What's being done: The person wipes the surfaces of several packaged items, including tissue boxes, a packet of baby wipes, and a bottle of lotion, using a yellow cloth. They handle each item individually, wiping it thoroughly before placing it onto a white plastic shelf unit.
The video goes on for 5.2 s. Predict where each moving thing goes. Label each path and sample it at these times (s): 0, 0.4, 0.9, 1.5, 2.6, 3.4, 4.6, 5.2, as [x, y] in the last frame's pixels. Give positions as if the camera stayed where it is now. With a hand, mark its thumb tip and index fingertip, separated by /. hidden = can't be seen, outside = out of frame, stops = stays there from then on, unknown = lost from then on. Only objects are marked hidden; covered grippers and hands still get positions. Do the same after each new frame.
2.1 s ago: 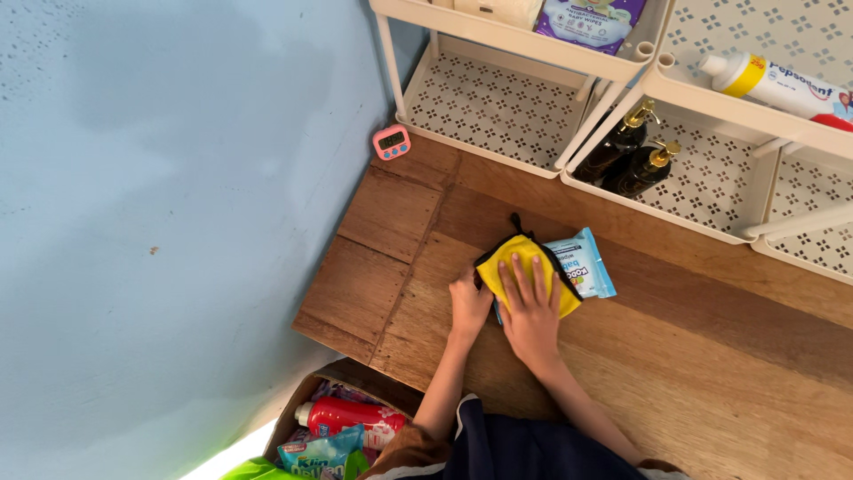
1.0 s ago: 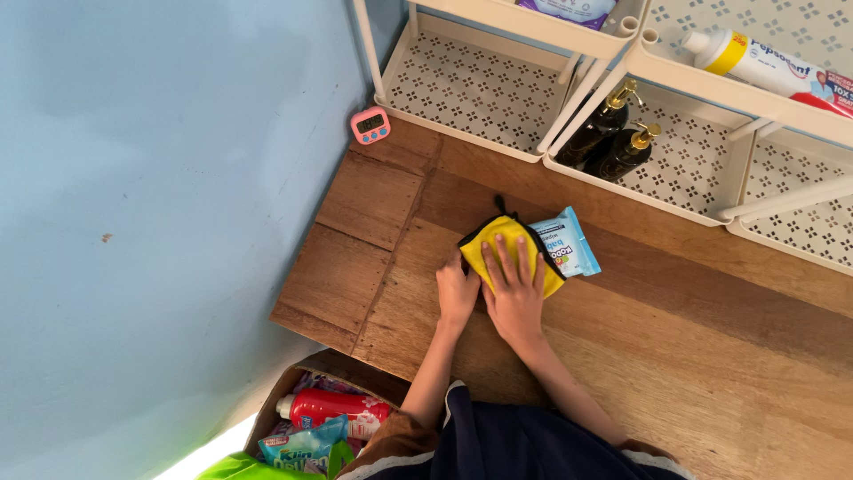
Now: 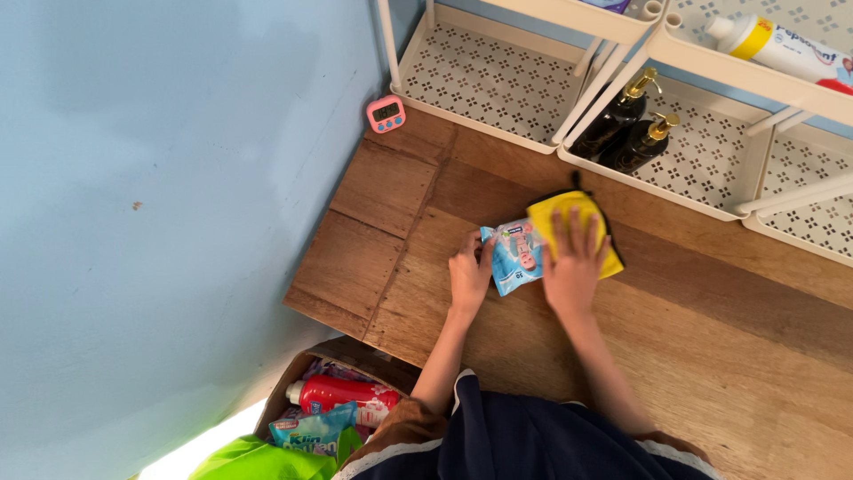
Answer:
yellow cloth with black trim: [573, 232] [574, 220] [560, 218] [556, 226] [588, 209] [542, 224] [558, 220] [541, 220]
light blue baby wipes packet: [536, 249] [536, 248] [534, 251] [534, 247] [548, 257] [551, 239] [538, 242] [548, 235]
right hand: [544, 243]/[557, 211] [547, 231]/[560, 200] [533, 231]/[538, 204] [527, 251]/[533, 220] [575, 243]/[590, 210] [516, 247]/[524, 216] [532, 245]/[543, 211] [516, 246]/[524, 213]

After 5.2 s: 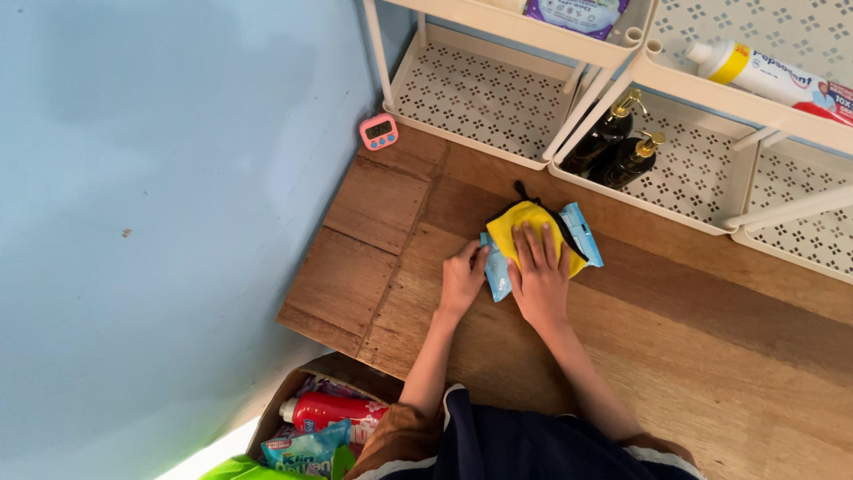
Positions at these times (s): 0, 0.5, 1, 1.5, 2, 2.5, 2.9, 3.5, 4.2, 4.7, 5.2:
yellow cloth with black trim: [534, 236] [522, 265] [527, 234] [566, 226] [574, 231] [526, 221] [560, 218] [574, 232] [509, 227] [540, 229] [570, 230]
light blue baby wipes packet: [541, 251] [553, 245] [548, 247] [526, 252] [531, 252] [537, 249] [527, 250] [530, 250] [556, 234] [522, 248] [523, 247]
right hand: [510, 262]/[517, 229] [499, 297]/[503, 265] [500, 258]/[505, 228] [540, 241]/[553, 211] [549, 245]/[561, 216] [505, 239]/[508, 216] [538, 229]/[542, 208] [553, 247]/[560, 220] [484, 254]/[485, 228] [513, 250]/[521, 219] [537, 252]/[553, 220]

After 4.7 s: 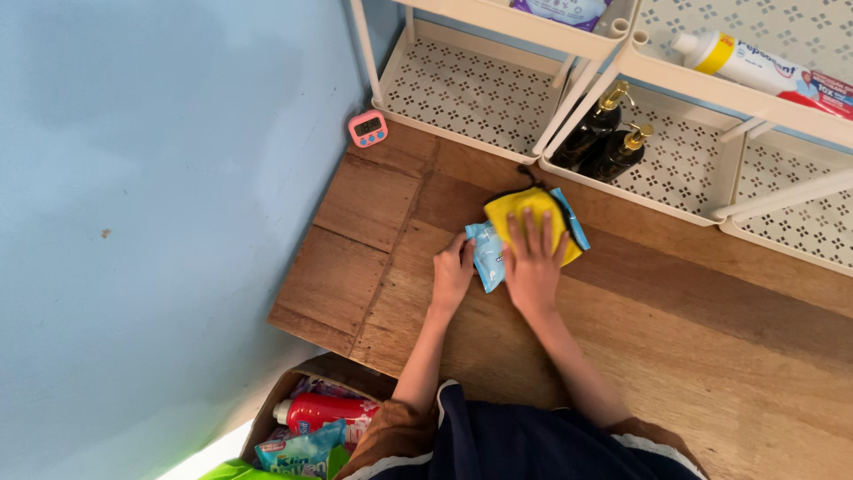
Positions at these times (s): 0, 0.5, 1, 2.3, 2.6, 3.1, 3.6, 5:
yellow cloth with black trim: [532, 224] [561, 225] [550, 214] [555, 228] [562, 234] [645, 245] [652, 251] [652, 251]
light blue baby wipes packet: [514, 244] [515, 243] [515, 243] [515, 244] [519, 240] [526, 228] [528, 224] outside
left hand: [472, 241]/[472, 235] [475, 242]/[474, 238] [477, 241]/[476, 234] [477, 241]/[476, 234] [478, 242]/[466, 215] [477, 259]/[484, 244] [496, 221]/[493, 219] [555, 37]/[538, 67]
right hand: [505, 246]/[513, 215] [529, 247]/[544, 215] [519, 234]/[530, 203] [527, 248]/[538, 217] [533, 256]/[552, 225] [606, 261]/[628, 225] [565, 233]/[567, 219] [575, 43]/outside

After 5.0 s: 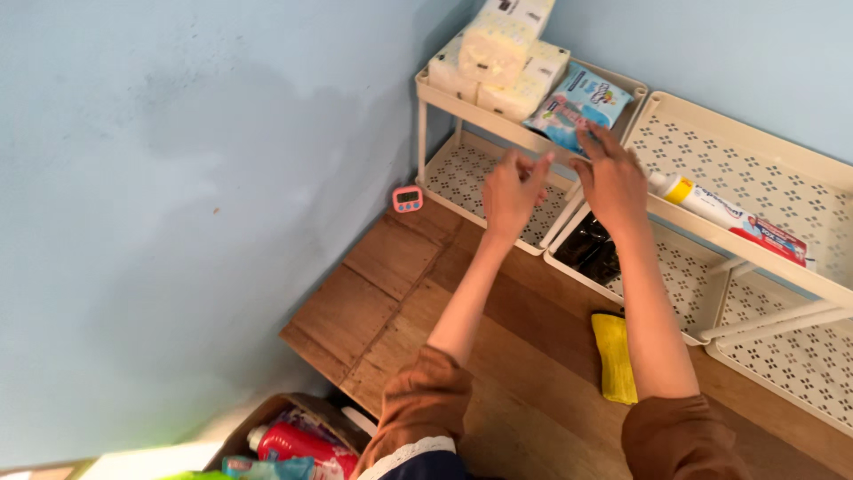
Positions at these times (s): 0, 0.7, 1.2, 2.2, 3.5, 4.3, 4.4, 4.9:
yellow cloth with black trim: [616, 356] [616, 356] [616, 356] [616, 356] [616, 356] [616, 356] [616, 356] [590, 347]
green tote bag: [200, 476] [200, 476] [233, 443] [261, 456] [210, 412] stops
white lotion bottle with blue cap: hidden hidden hidden hidden [249, 466] [398, 420] [421, 402] [499, 334]
left hand: [553, 157]/[537, 175] [301, 450]/[299, 447] outside outside outside [383, 404]/[369, 367] [399, 385]/[376, 341] [477, 314]/[470, 292]
right hand: [573, 163]/[582, 130] [345, 377]/[335, 372] [222, 465]/[208, 453] [276, 441]/[246, 398] outside/[254, 458] [457, 403]/[459, 374] [499, 372]/[515, 346] [582, 360]/[587, 354]

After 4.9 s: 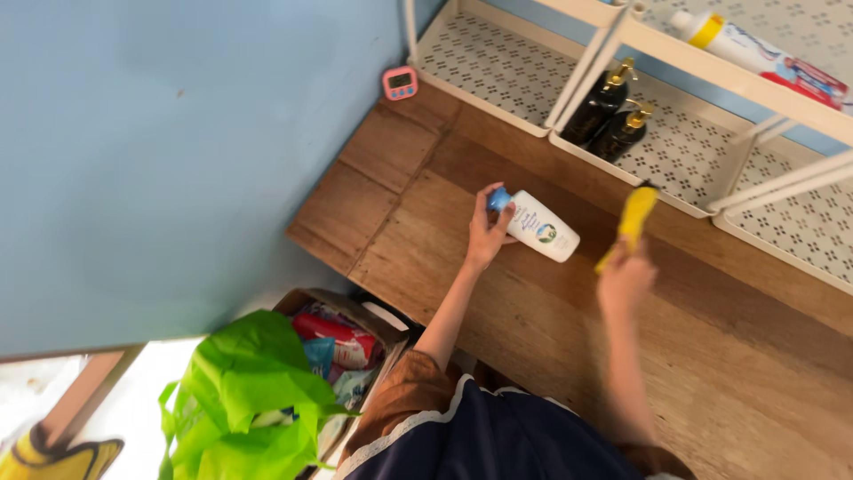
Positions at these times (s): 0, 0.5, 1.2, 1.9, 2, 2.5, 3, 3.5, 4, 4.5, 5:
yellow cloth with black trim: [632, 224] [577, 187] [565, 186] [538, 169] [557, 180] [541, 177] [545, 171] [595, 197] [589, 194] [566, 173] [552, 174]
white lotion bottle with blue cap: [536, 224] [538, 202] [530, 196] [542, 197] [530, 199] [543, 197] [552, 201] [551, 200] [552, 204] [550, 198] [558, 195]
left hand: [512, 205]/[501, 186] [516, 199]/[508, 183] [501, 190]/[499, 177] [506, 198]/[502, 179] [515, 202]/[511, 184] [511, 195]/[501, 179] [518, 197]/[513, 171] [525, 203]/[521, 168] [525, 208]/[525, 170] [527, 203]/[518, 170] [525, 202]/[514, 166]
right hand: [621, 241]/[625, 235] [548, 193]/[560, 170] [529, 201]/[554, 174] [507, 189]/[520, 170] [532, 184]/[544, 174] [513, 204]/[528, 179] [518, 192]/[525, 171] [594, 185]/[593, 185] [581, 187]/[581, 184] [541, 196]/[552, 168] [529, 198]/[540, 172]

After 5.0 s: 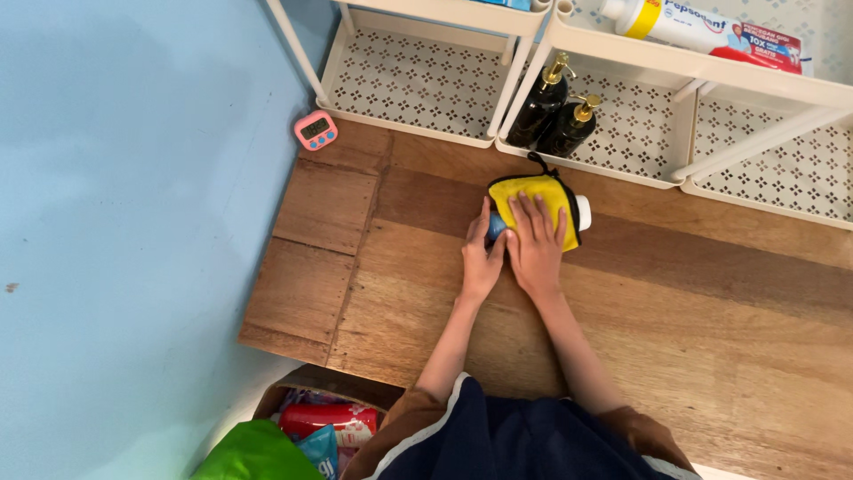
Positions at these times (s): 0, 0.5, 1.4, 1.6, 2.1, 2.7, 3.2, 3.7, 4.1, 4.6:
yellow cloth with black trim: [534, 211] [534, 209] [579, 222] [540, 226] [553, 222] [540, 223] [566, 216] [577, 213] [569, 209] [538, 216]
white lotion bottle with blue cap: [538, 219] [536, 222] [536, 234] [545, 232] [539, 233] [543, 227] [532, 231] [532, 232] [531, 235] [543, 221]
left hand: [506, 232]/[485, 198] [503, 242]/[495, 209] [509, 253]/[501, 222] [506, 250]/[497, 215] [510, 253]/[498, 215] [506, 252]/[495, 215] [508, 253]/[495, 215] [508, 256]/[495, 219] [509, 258]/[499, 225] [508, 253]/[502, 223]
right hand: [510, 229]/[515, 200] [508, 217]/[512, 205] [550, 229]/[554, 203] [512, 238]/[515, 212] [526, 232]/[529, 205] [516, 240]/[520, 210] [539, 222]/[542, 196] [545, 215]/[548, 197] [543, 213]/[543, 201] [515, 238]/[513, 218]

